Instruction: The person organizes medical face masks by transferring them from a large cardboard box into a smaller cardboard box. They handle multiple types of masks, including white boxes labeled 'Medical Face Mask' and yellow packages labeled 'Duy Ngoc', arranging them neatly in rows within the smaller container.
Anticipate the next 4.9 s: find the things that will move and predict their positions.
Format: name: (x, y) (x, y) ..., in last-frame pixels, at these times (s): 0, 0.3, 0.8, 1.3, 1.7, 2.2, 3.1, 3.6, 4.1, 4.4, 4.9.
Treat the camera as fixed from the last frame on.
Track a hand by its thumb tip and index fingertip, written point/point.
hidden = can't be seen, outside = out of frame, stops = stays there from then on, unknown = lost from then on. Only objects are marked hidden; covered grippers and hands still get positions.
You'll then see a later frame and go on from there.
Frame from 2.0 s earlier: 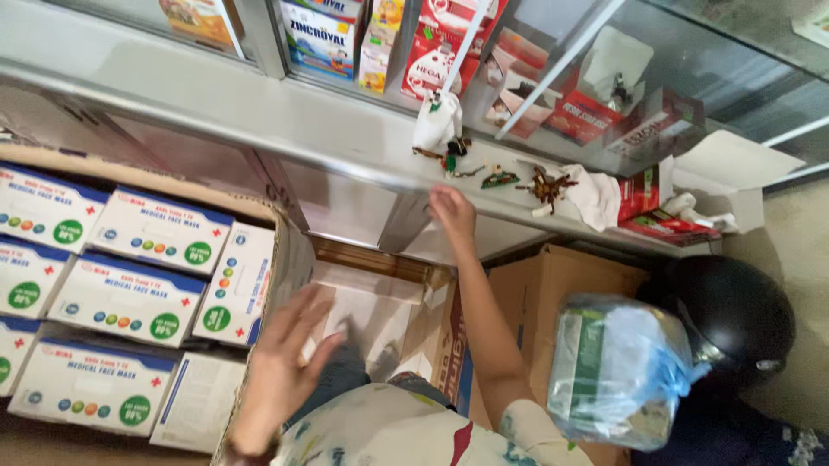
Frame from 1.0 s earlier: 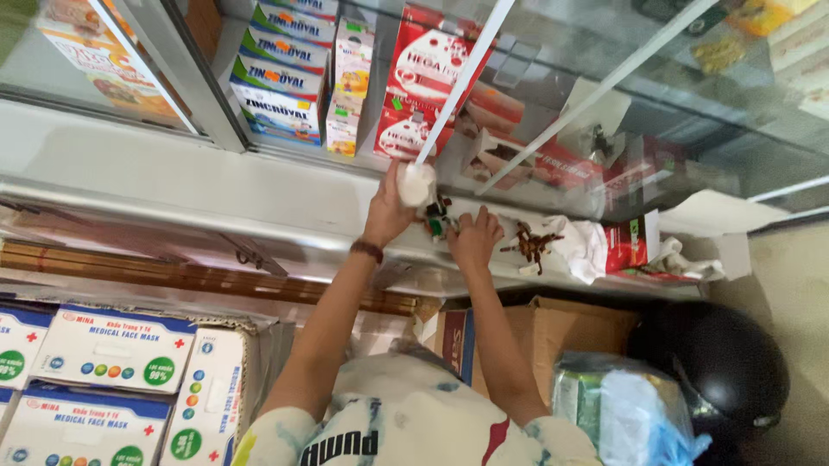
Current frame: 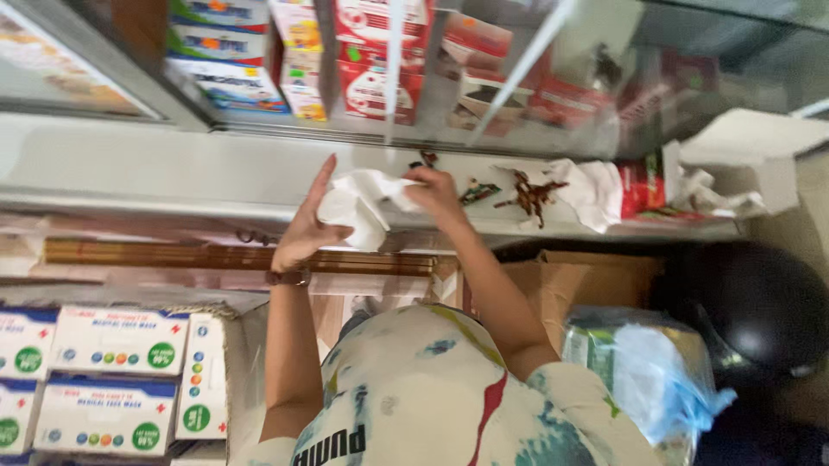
white tissue roll: (355, 211) (336, 203) (341, 202) (397, 207) (466, 227) (576, 353) outside outside outside outside hidden
sliding glass cabinet door: (589, 78) (589, 78) (589, 78) (589, 78) (589, 78) (589, 78) (589, 78) (589, 78) (589, 78) (589, 78) outside
left hand: (349, 233)/(334, 155) (339, 211)/(290, 153) (339, 204)/(326, 166) (387, 225)/(381, 183) (445, 264)/(460, 205) (542, 350)/(564, 318) (548, 367)/(570, 344) (543, 365)/(568, 343) (506, 310)/(527, 289) (436, 179)/(430, 156) (371, 77)/(358, 72)
right hand: (406, 190)/(402, 179) (418, 218)/(407, 213) (359, 250)/(363, 222) (390, 241)/(381, 235) (442, 236)/(476, 213) (548, 350)/(588, 371) (642, 449)/outside (640, 447)/outside outside (627, 332)/(667, 341) (415, 7)/outside

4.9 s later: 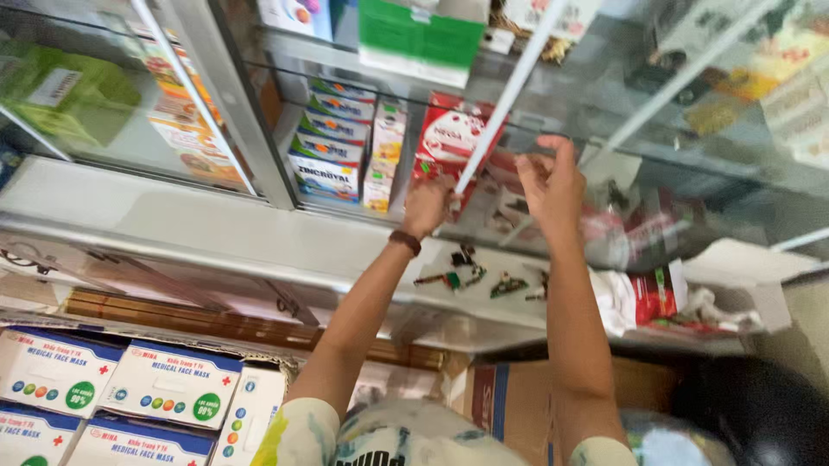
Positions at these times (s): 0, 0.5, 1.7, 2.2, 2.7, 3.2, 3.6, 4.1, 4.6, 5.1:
sliding glass cabinet door: (648, 123) (615, 93) (513, 83) (455, 78) (450, 76) (452, 144) stops
left hand: (459, 197)/(449, 192) (412, 177)/(407, 171) (323, 145)/(238, 128) (318, 149)/(248, 127) (309, 156)/(250, 127) (332, 274)/(318, 257) (342, 439)/(339, 422) outside outside outside
right hand: (519, 158)/(541, 141) (456, 131)/(478, 118) (346, 108)/(370, 78) (276, 94)/(293, 63) (275, 116)/(289, 75) (368, 317)/(368, 298) (387, 401)/(380, 392) outside outside outside

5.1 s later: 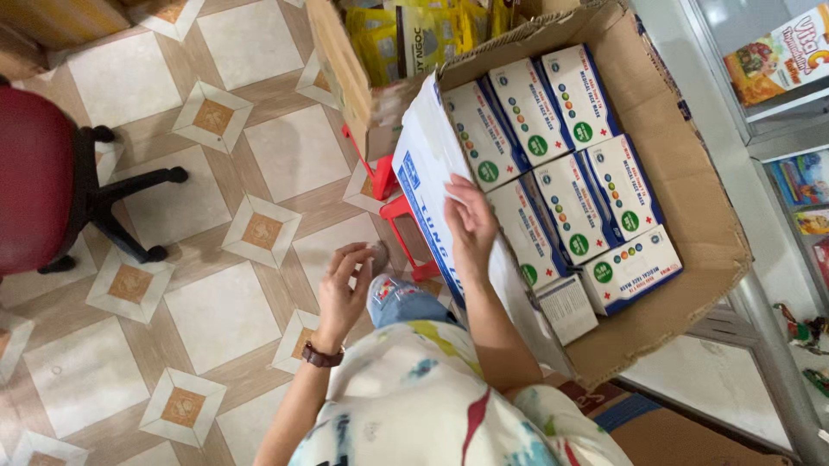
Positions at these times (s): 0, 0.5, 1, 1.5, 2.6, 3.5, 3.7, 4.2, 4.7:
small blue 5D mask box with white flaps: hidden hidden hidden hidden outside outside outside outside (617, 42)
left hand: (367, 262)/(372, 251) (347, 128)/(354, 118) outside outside outside outside outside outside (555, 17)/(590, 20)
right hand: (447, 203)/(450, 188) (421, 87)/(421, 77) (424, 72)/(425, 61) (463, 55)/(493, 53) outside outside outside outside (578, 97)/(617, 96)

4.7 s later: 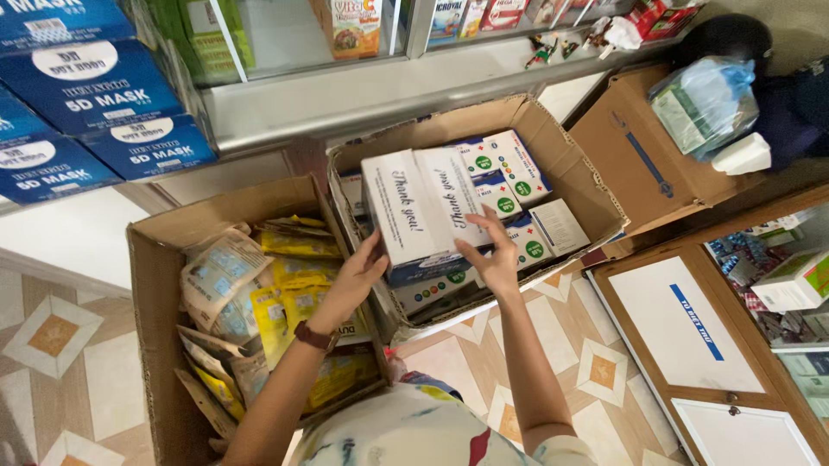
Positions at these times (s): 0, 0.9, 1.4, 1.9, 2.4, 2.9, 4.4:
left hand: (386, 258)/(381, 224) (343, 260)/(306, 241) (427, 215)/(406, 206) (454, 296)/(442, 262) (443, 316)/(454, 253) (351, 239)/(380, 222) (281, 259)/(270, 231)
right hand: (456, 244)/(465, 217) (491, 237)/(521, 207) (435, 202)/(419, 163) (430, 119)/(434, 95) (441, 119)/(442, 130) (527, 178)/(520, 177) (531, 215)/(572, 204)

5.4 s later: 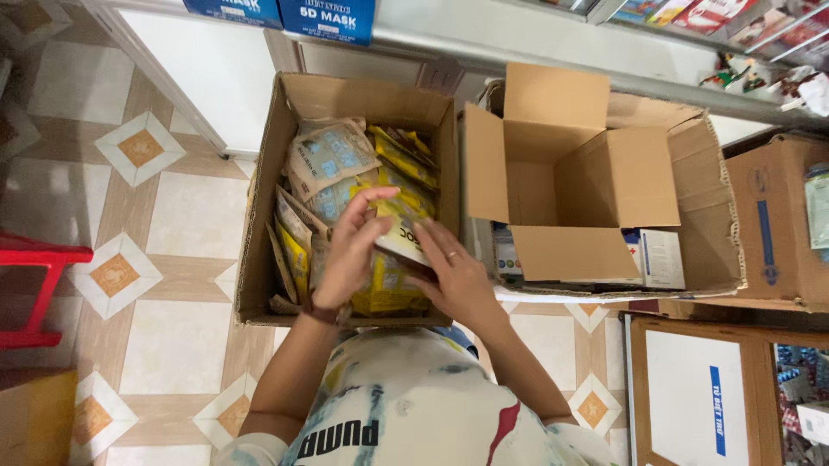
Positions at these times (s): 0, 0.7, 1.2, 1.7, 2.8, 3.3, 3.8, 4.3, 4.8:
yellow Duy Ngoc mask packet: (395, 230) (565, 166) (607, 151) (539, 183) (565, 185) stops
yellow Duy Ngoc mask packet: hidden (412, 271) (412, 271) (412, 271) (411, 260) (406, 256) (375, 205) (503, 266) (584, 222)
left hand: (388, 222)/(394, 192) (486, 187)/(487, 164) (486, 200)/(480, 172) (477, 200)/(472, 175) (398, 215)/(379, 207) (398, 261)/(367, 245) (361, 227)/(356, 215) (463, 229)/(461, 216) (559, 189)/(569, 147)
right hand: (419, 280)/(423, 226) (609, 184)/(612, 166) (635, 160)/(640, 140) (554, 189)/(554, 170) (542, 229)/(544, 210) (542, 229)/(545, 212) (553, 223)/(556, 200) (565, 216)/(561, 184) (601, 184)/(572, 134)

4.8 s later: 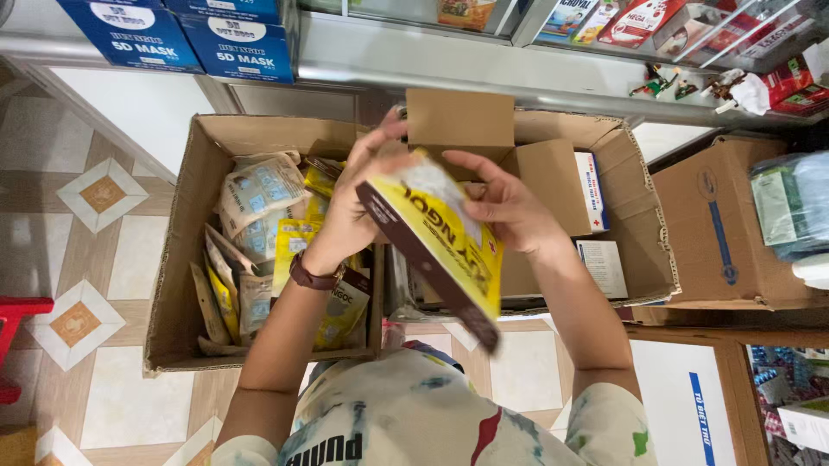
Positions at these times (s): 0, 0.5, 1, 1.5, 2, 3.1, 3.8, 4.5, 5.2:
yellow Duy Ngoc mask packet: (434, 246) (488, 186) (454, 205) (441, 212) (438, 218) (438, 218) (438, 218) (438, 218) hidden
yellow Duy Ngoc mask packet: (334, 315) (334, 315) (334, 315) (334, 315) (334, 315) (302, 268) (363, 199) (491, 174) (449, 204)
left hand: (420, 213)/(416, 173) (373, 217)/(367, 190) (375, 218)/(368, 187) (375, 217)/(368, 186) (375, 218)/(368, 183) (297, 269)/(280, 255) (362, 253)/(351, 267) (371, 223)/(364, 196) (368, 226)/(359, 202)
right hand: (467, 205)/(447, 157) (522, 194)/(533, 158) (492, 210)/(475, 196) (482, 205)/(467, 191) (439, 266)/(440, 240) (437, 256)/(442, 236) (432, 268)/(429, 248) (525, 191)/(521, 185) (477, 215)/(477, 190)

